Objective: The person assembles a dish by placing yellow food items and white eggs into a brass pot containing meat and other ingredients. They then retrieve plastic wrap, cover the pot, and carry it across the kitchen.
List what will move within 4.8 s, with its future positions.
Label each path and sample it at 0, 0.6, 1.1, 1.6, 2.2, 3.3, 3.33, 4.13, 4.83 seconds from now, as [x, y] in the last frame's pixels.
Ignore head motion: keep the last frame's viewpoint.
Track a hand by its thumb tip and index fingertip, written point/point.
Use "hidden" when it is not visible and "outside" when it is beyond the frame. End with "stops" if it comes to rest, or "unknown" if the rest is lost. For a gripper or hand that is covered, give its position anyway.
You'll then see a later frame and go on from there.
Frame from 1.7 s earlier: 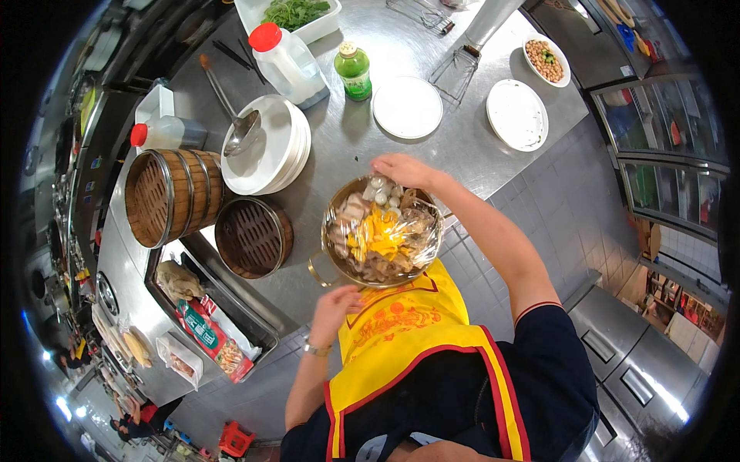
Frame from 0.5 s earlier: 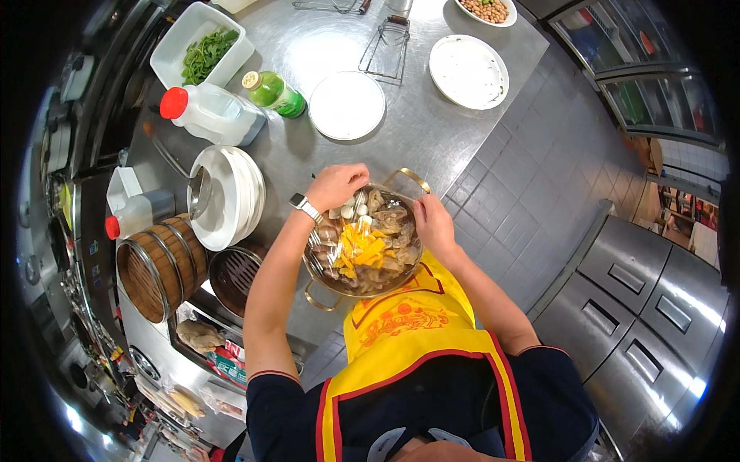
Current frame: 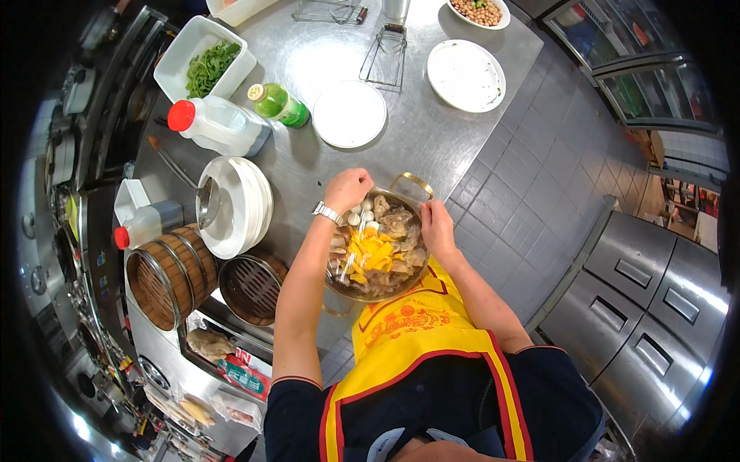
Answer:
left hand: [369, 181]/[367, 184] [368, 189]/[366, 193] [336, 202]/[347, 198] [333, 204]/[343, 199] [314, 221]/[320, 212] [403, 210]/[401, 212] stops
right hand: [423, 209]/[426, 207] [427, 225]/[425, 221] [428, 240]/[426, 235] [427, 231]/[424, 231] [424, 246]/[422, 241] [419, 232]/[409, 226] [419, 233]/[409, 227] [418, 233]/[413, 235] [420, 239]/[419, 241]

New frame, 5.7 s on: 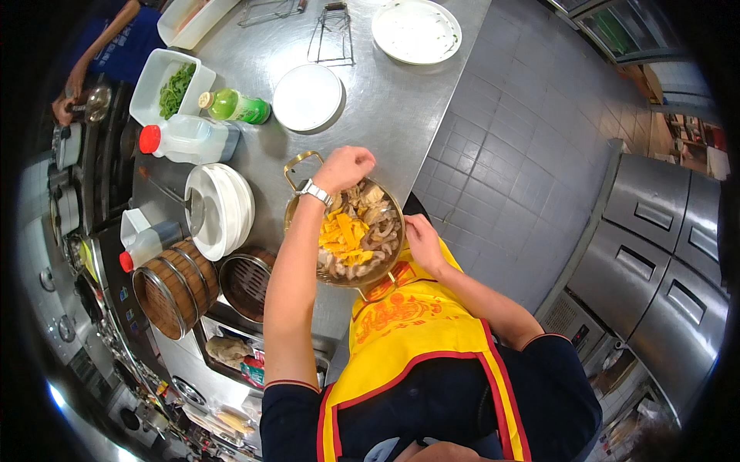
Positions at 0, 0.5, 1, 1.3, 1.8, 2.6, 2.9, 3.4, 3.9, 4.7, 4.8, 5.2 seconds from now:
left hand: [371, 165]/[369, 164] [363, 174]/[360, 176] [333, 173]/[333, 166] [297, 277]/[295, 273] [330, 271]/[331, 269] [318, 267]/[319, 266] [331, 274]/[333, 271] [336, 275]/[336, 272] [340, 275]/[344, 275] [346, 279]/[344, 276] [345, 279]/[343, 276] [331, 282]/[327, 278]
right hand: [406, 225]/[403, 218] [399, 242]/[399, 236] [400, 242]/[402, 233] [403, 242]/[405, 235] [400, 230]/[407, 232] [312, 168]/[315, 165] [315, 166]/[321, 163] [321, 166]/[324, 169] [305, 196]/[302, 197] [302, 187]/[307, 184] stops

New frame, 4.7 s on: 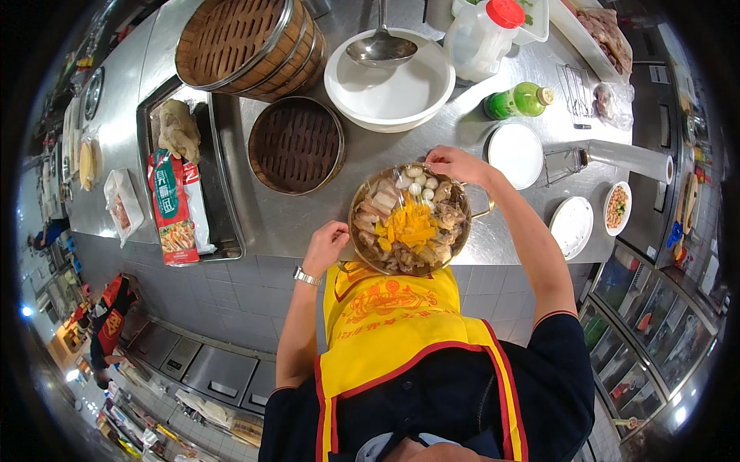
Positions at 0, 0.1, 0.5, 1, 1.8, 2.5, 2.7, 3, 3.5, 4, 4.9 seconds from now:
brass pot of food: [409, 219] [409, 219] [409, 219] [409, 219] [409, 219] [409, 219] [409, 219] [409, 219] [353, 184] [344, 176] [331, 164]
sheet of clear plastic wrap: [408, 217] [408, 217] [404, 215] [397, 208] [388, 201] [374, 194] [371, 191] [364, 188] [354, 182] [343, 174] [332, 163]
left hand: [346, 235]/[347, 231] [346, 235]/[346, 231] [339, 225]/[339, 218] [376, 157]/[378, 156] [430, 164]/[426, 162] [415, 152]/[408, 152] [410, 149]/[402, 148] [406, 141]/[407, 146] [365, 123]/[375, 123] [291, 141]/[304, 132] [268, 196]/[283, 173]
right hand: [431, 167]/[428, 165] [432, 168]/[432, 167] [432, 162]/[435, 165] [427, 154]/[429, 153] [454, 172]/[453, 171] [430, 170]/[430, 167] [426, 170]/[425, 166] [417, 172]/[416, 162] [413, 167]/[414, 162] [413, 183]/[417, 170] [418, 115]/[411, 127]

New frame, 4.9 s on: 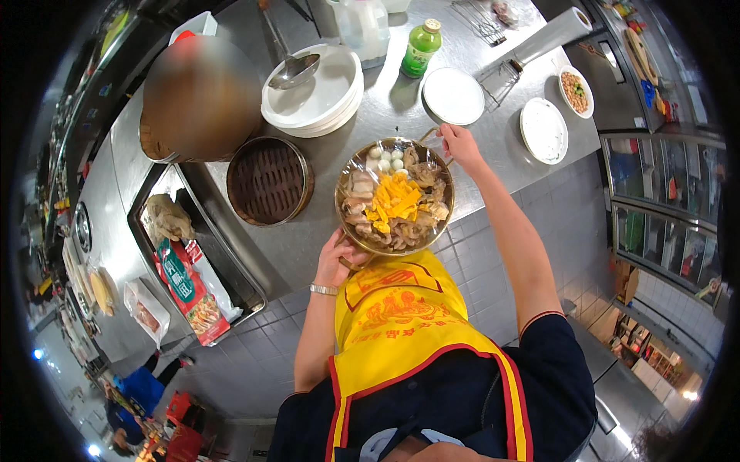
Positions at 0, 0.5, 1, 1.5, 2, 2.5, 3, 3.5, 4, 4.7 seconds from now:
brass pot of food: [394, 196] [580, 301] [594, 328] [620, 303] [626, 283] [629, 296] [622, 313] [619, 319] [617, 326] [619, 326]
sheet of clear plastic wrap: [394, 195] [459, 231] [480, 267] [545, 279] [583, 259] [602, 276] [600, 293] [596, 305] [592, 319] [594, 319]
left hand: [350, 249]/[353, 225] [378, 280]/[394, 234] [428, 273]/[440, 246] [539, 246]/[534, 247] [586, 238]/[581, 239] [606, 256]/[604, 259] [604, 281]/[602, 282] [603, 290]/[599, 292] [600, 301]/[595, 306] [601, 302]/[596, 307]
right hand: [443, 126]/[440, 138] [536, 179]/[523, 190] [536, 251]/[523, 252] [560, 303]/[555, 300] [566, 291]/[564, 287] [529, 291]/[527, 290] [558, 300]/[557, 298] [543, 309]/[542, 306] [539, 303]/[537, 301] [545, 310]/[542, 310]

